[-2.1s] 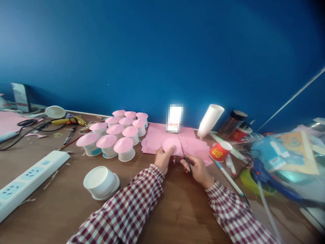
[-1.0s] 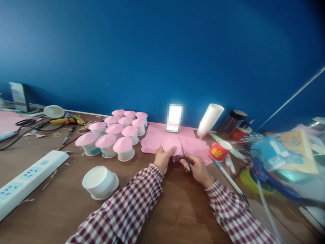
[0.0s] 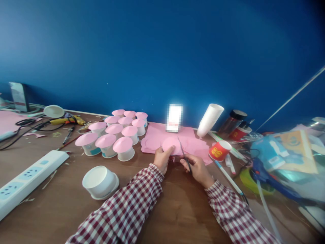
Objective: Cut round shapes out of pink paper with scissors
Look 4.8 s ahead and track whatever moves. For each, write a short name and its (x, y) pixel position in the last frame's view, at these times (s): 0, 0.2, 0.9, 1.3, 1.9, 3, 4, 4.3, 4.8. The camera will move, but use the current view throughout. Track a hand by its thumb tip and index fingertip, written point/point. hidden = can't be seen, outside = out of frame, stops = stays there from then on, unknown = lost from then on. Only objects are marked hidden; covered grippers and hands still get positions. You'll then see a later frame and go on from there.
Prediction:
round pink paper piece: (171, 144) (171, 144) (170, 143) (170, 144) (170, 143) (169, 144) (171, 144) (176, 149) (175, 148)
left hand: (176, 145)/(174, 147) (175, 145)/(173, 146) (174, 144)/(172, 146) (173, 144)/(171, 145) (174, 146)/(172, 145) (173, 145)/(171, 145) (175, 146)/(173, 146) (179, 151)/(183, 152) (179, 150)/(181, 155)
right hand: (181, 160)/(179, 160) (180, 160)/(179, 160) (180, 160)/(179, 161) (180, 160)/(179, 161) (182, 160)/(182, 150) (182, 160)/(191, 165) (184, 158)/(190, 162) (183, 161)/(183, 162) (180, 168)/(181, 164)

